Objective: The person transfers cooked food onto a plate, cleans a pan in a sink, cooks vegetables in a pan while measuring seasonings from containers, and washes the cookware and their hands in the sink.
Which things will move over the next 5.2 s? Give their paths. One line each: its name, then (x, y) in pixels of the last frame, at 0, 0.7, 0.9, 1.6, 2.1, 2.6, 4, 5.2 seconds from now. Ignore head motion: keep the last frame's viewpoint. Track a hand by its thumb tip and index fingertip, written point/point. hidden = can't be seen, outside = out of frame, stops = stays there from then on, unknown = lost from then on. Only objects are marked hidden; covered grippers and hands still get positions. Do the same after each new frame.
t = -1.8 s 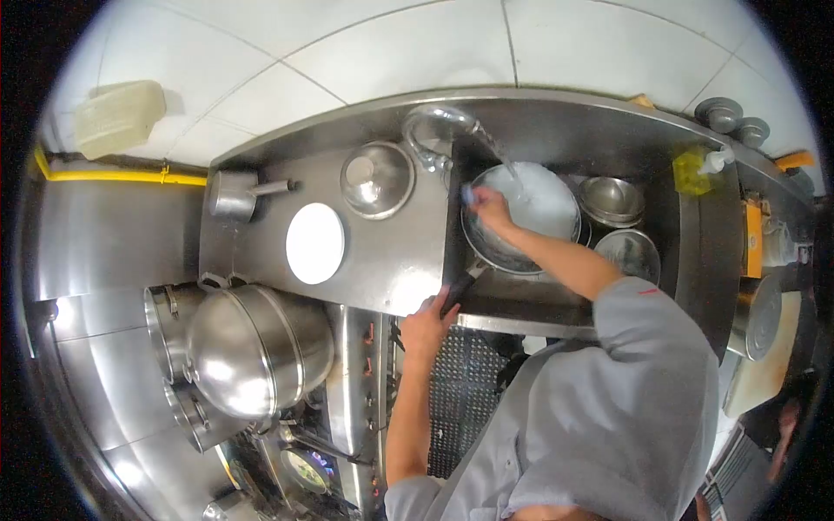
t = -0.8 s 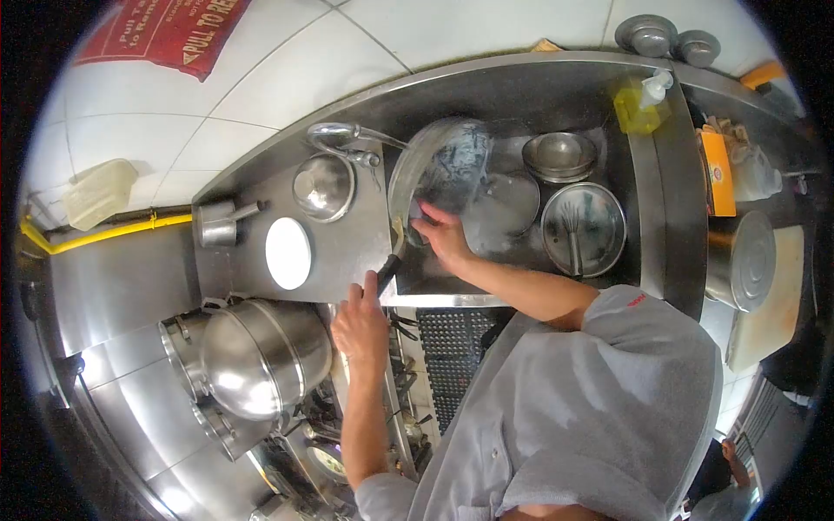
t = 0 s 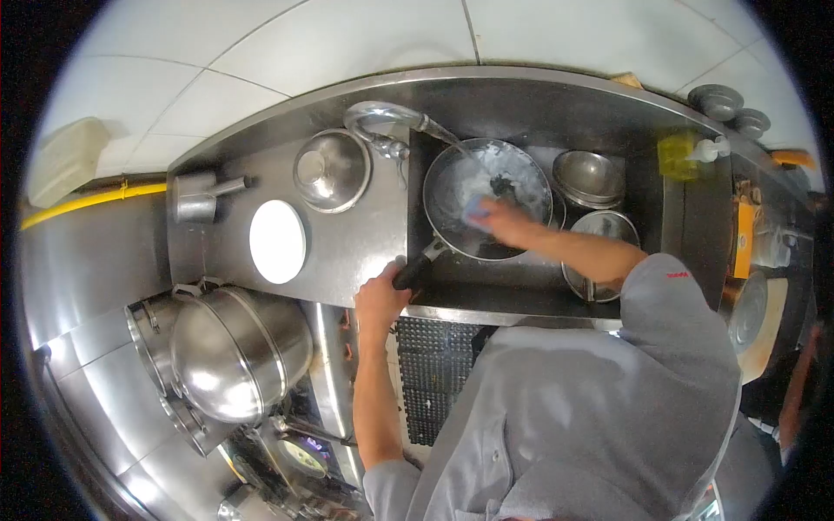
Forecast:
frying pan with black handle: (487, 199) (488, 200) (491, 201) (491, 202) (487, 204) (488, 204) (482, 207) (509, 221)
blue sponge: (478, 210) (526, 185) (511, 179) (456, 157) (455, 221) (501, 211) (465, 200) (469, 133)
left hand: (406, 292)/(399, 264) (405, 292)/(398, 268) (406, 289)/(398, 265) (407, 292)/(398, 269) (405, 292)/(400, 267) (406, 292)/(400, 270) (400, 291)/(399, 268) (478, 162)/(479, 157)
right hand: (477, 215)/(470, 206) (515, 200)/(510, 192) (482, 167)/(474, 162) (445, 156)/(455, 161) (464, 223)/(455, 214) (497, 226)/(480, 210) (479, 208)/(467, 190) (452, 149)/(455, 132)

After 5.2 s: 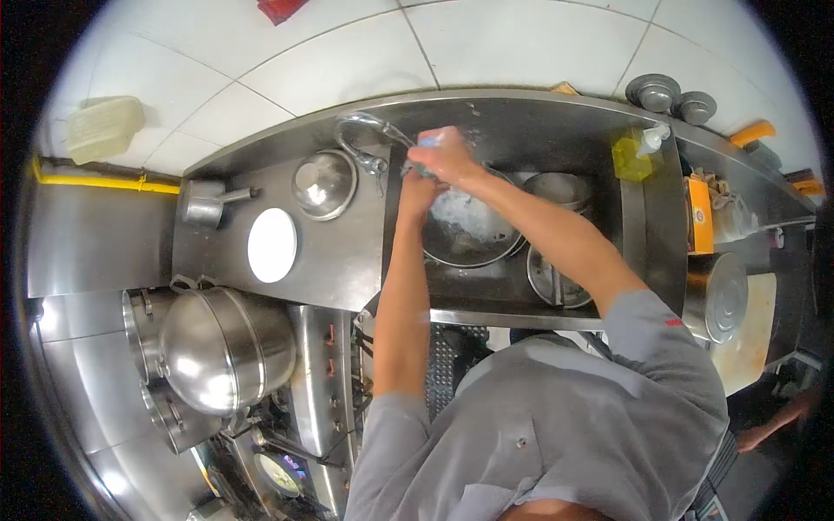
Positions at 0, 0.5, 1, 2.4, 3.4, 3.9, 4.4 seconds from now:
frying pan with black handle: (469, 221) (468, 215) (457, 218) (442, 215) (471, 218) (464, 217) (473, 197)
blue sponge: (429, 142) (501, 186) (534, 270) hidden hidden hidden hidden
green scouring pad: hidden hidden hidden hidden hidden (431, 254) (396, 225)
left hand: (440, 170)/(442, 167) (410, 264)/(398, 257) (383, 283)/(373, 275) (367, 285)/(357, 274) (439, 125)/(442, 126) (358, 303)/(366, 318) (341, 229)/(355, 242)
right hand: (413, 153)/(419, 143) (498, 195)/(496, 178) (536, 280)/(533, 267) (515, 207)/(509, 196) (569, 276)/(571, 246) (446, 243)/(425, 220) (396, 242)/(384, 214)

